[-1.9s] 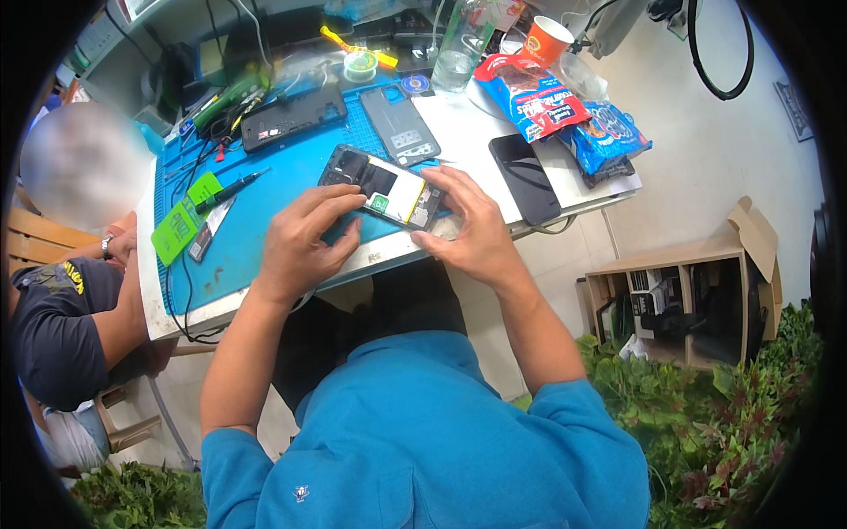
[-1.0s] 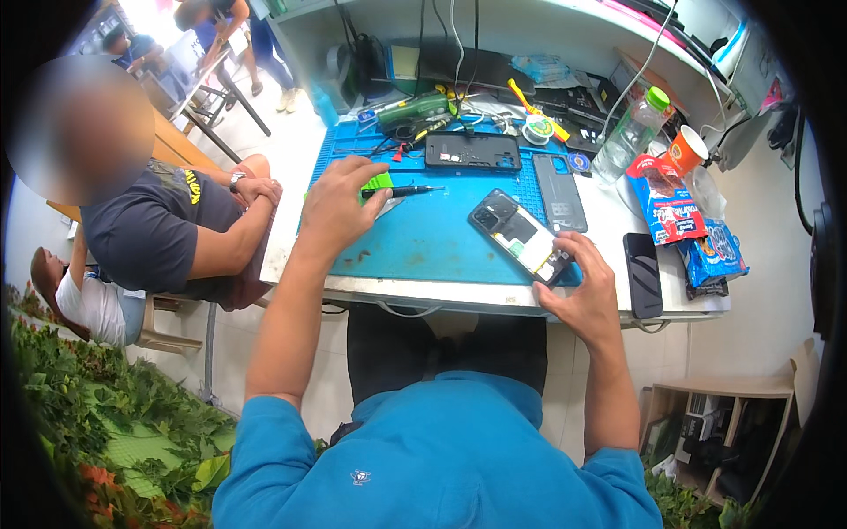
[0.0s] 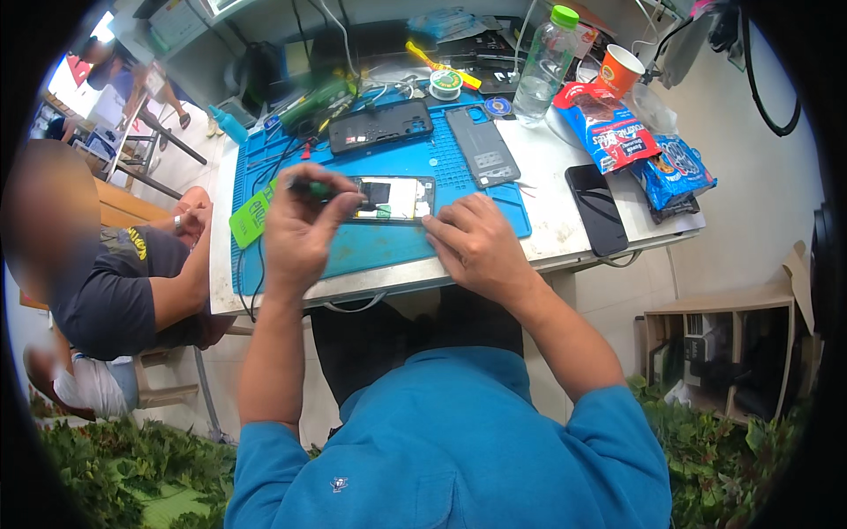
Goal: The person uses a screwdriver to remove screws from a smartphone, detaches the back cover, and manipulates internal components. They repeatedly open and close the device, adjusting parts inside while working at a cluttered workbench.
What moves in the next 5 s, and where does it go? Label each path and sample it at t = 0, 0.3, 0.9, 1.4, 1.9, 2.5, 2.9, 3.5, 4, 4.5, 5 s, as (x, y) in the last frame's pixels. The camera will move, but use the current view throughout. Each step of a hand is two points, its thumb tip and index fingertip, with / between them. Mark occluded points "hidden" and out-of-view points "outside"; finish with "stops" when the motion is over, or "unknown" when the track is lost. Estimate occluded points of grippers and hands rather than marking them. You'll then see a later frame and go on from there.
green and black precision screwdriver: (322, 192) (388, 177) (394, 186) (406, 184) (413, 190) (412, 187) (415, 185) (403, 186) (387, 179) (333, 197) (379, 192)
left hand: (351, 195)/(327, 158) (413, 194)/(375, 135) (415, 203)/(391, 146) (423, 204)/(417, 153) (429, 213)/(429, 160) (423, 198)/(432, 162) (430, 205)/(438, 159) (421, 200)/(425, 151) (408, 186)/(389, 135) (358, 197)/(323, 153) (399, 196)/(371, 148)
right hand: (435, 239)/(433, 227) (435, 246)/(436, 234) (438, 236)/(442, 207) (437, 237)/(441, 206) (437, 236)/(441, 206) (436, 236)/(441, 205) (436, 236)/(441, 206) (436, 237)/(442, 206) (438, 234)/(442, 208) (435, 227)/(430, 221) (456, 232)/(456, 224)

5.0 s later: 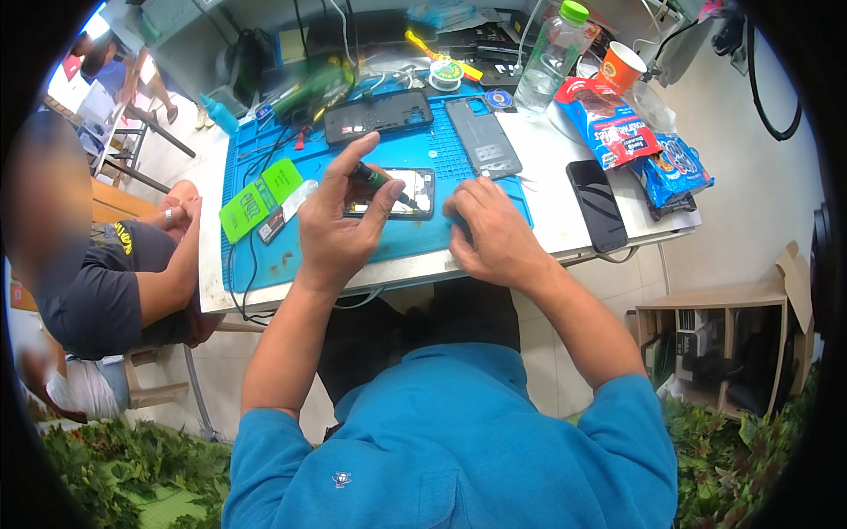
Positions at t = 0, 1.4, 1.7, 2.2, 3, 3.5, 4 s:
green and black precision screwdriver: (381, 183) (380, 181) (381, 181) (386, 181) (408, 176) (412, 175) (404, 175)
left hand: (400, 187)/(371, 137) (399, 186)/(370, 136) (396, 181)/(366, 135) (400, 182)/(370, 131) (429, 192)/(446, 135) (429, 195)/(456, 130) (420, 195)/(420, 123)
right hand: (456, 226)/(457, 217) (464, 225)/(466, 215) (444, 224)/(456, 211) (438, 228)/(450, 207) (435, 235)/(444, 204) (433, 235)/(443, 205) (443, 227)/(452, 201)

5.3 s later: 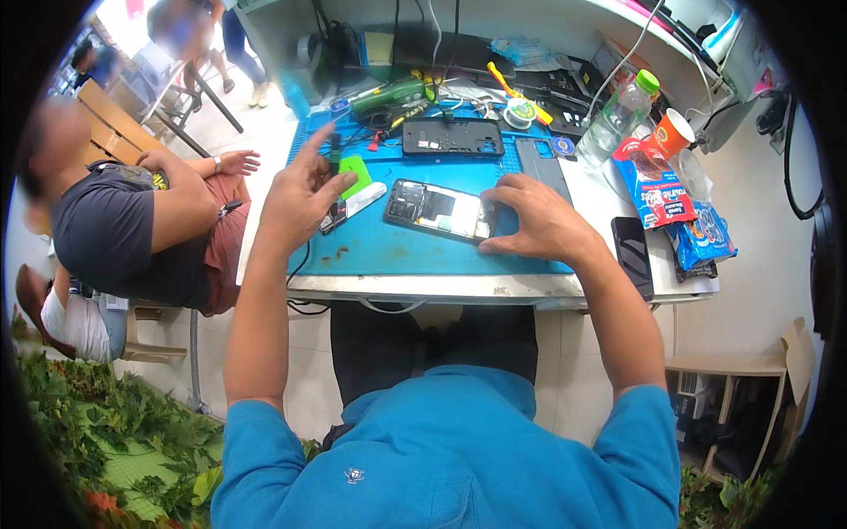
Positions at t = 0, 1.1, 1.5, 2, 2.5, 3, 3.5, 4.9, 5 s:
opened smartphone with exposed battery: (441, 213) (445, 168) (411, 181) (405, 183) (402, 181) (404, 183) stops
green and black precision screwdriver: (326, 161) hidden hidden hidden hidden hidden hidden (347, 159) (347, 159)
left hand: (348, 176)/(329, 133) (427, 199)/(433, 158) (394, 179)/(410, 160) (388, 167)/(396, 152) (384, 162)/(390, 148) (382, 161)/(385, 142) (386, 170)/(381, 133) (396, 217)/(389, 190) (397, 217)/(390, 193)
right hand: (487, 250)/(489, 195) (445, 195)/(465, 148) (422, 165)/(431, 141) (408, 155)/(420, 135) (398, 155)/(414, 133) (395, 153)/(410, 132) (385, 157)/(411, 131) stops

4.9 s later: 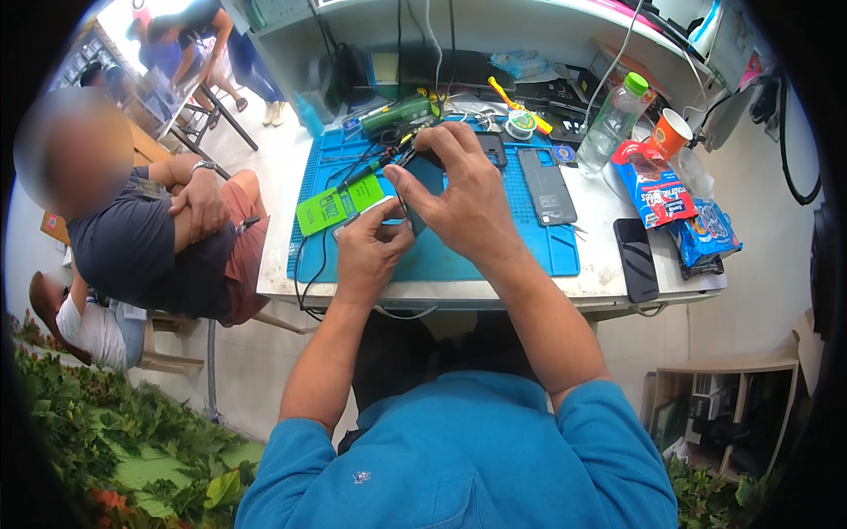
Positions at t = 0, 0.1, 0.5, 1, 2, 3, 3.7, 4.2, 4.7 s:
opened smartphone with exposed battery: (420, 192) (419, 193) (420, 190) (424, 191) (425, 187) (448, 194) (465, 199) (481, 211) (475, 211)
left hand: (408, 227)/(401, 202) (410, 227)/(402, 205) (411, 232)/(404, 208) (412, 235)/(404, 208) (413, 234)/(408, 195) (421, 235)/(428, 179) (421, 230)/(437, 178) (428, 235)/(439, 173) (430, 222)/(441, 184)
right hand: (392, 174)/(419, 149) (394, 175)/(420, 148) (394, 175)/(420, 149) (398, 176)/(422, 151) (410, 189)/(436, 154) (442, 201)/(467, 163) (471, 215)/(501, 179) (515, 241)/(537, 187) (533, 238)/(515, 200)

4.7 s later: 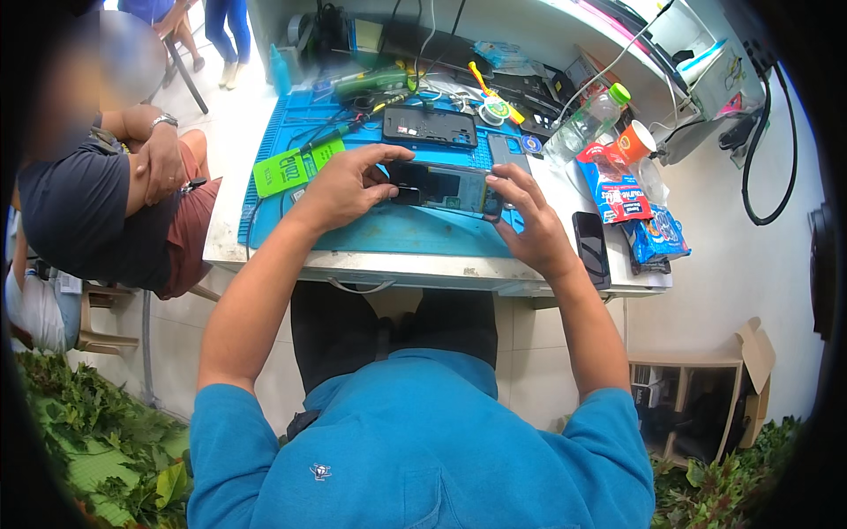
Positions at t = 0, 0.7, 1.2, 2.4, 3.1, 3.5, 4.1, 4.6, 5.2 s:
opened smartphone with exposed battery: (443, 188) (441, 190) (433, 190) (427, 174) (428, 176) (427, 182) (429, 188) (431, 191) (434, 194)
left hand: (395, 194)/(411, 157) (387, 177)/(398, 158) (391, 161)/(402, 145) (400, 149)/(397, 129) (399, 158)/(396, 135) (390, 156)/(393, 144) (392, 160)/(394, 150) stops
right hand: (497, 220)/(488, 180) (490, 227)/(485, 173) (479, 225)/(452, 196) (438, 229)/(444, 203) (431, 237)/(461, 194) (434, 242)/(462, 199) (436, 245)/(465, 209) (438, 247)/(469, 213) (447, 250)/(467, 210)

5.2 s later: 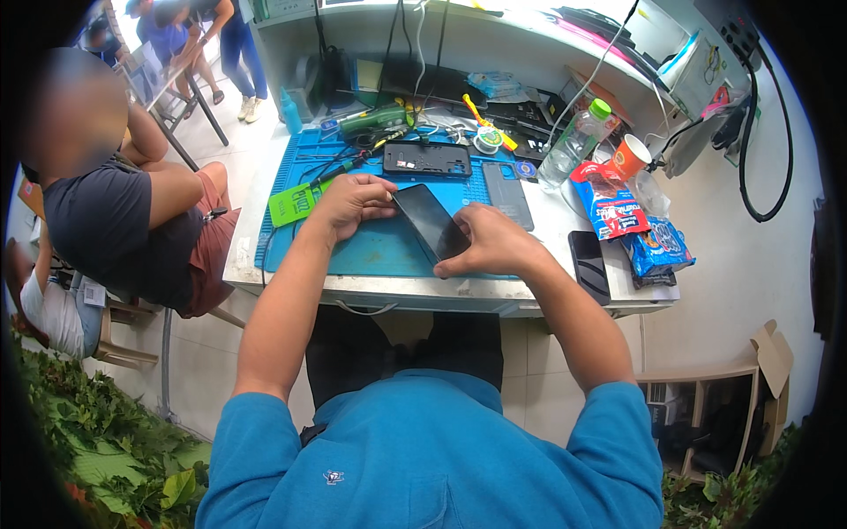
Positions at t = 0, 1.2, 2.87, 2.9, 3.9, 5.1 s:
opened smartphone with exposed battery: (431, 222) (432, 218) (430, 227) (430, 227) (451, 224) (456, 229)
left hand: (388, 193)/(392, 188) (387, 203)/(402, 179) (383, 223)/(409, 194) (383, 224)/(409, 194) (395, 201)/(405, 202) (408, 209)/(410, 211)
right hand: (443, 273)/(463, 235) (463, 267)/(465, 221) (467, 267)/(463, 226) (467, 267)/(464, 226) (491, 208)/(459, 222) (501, 210)/(466, 224)

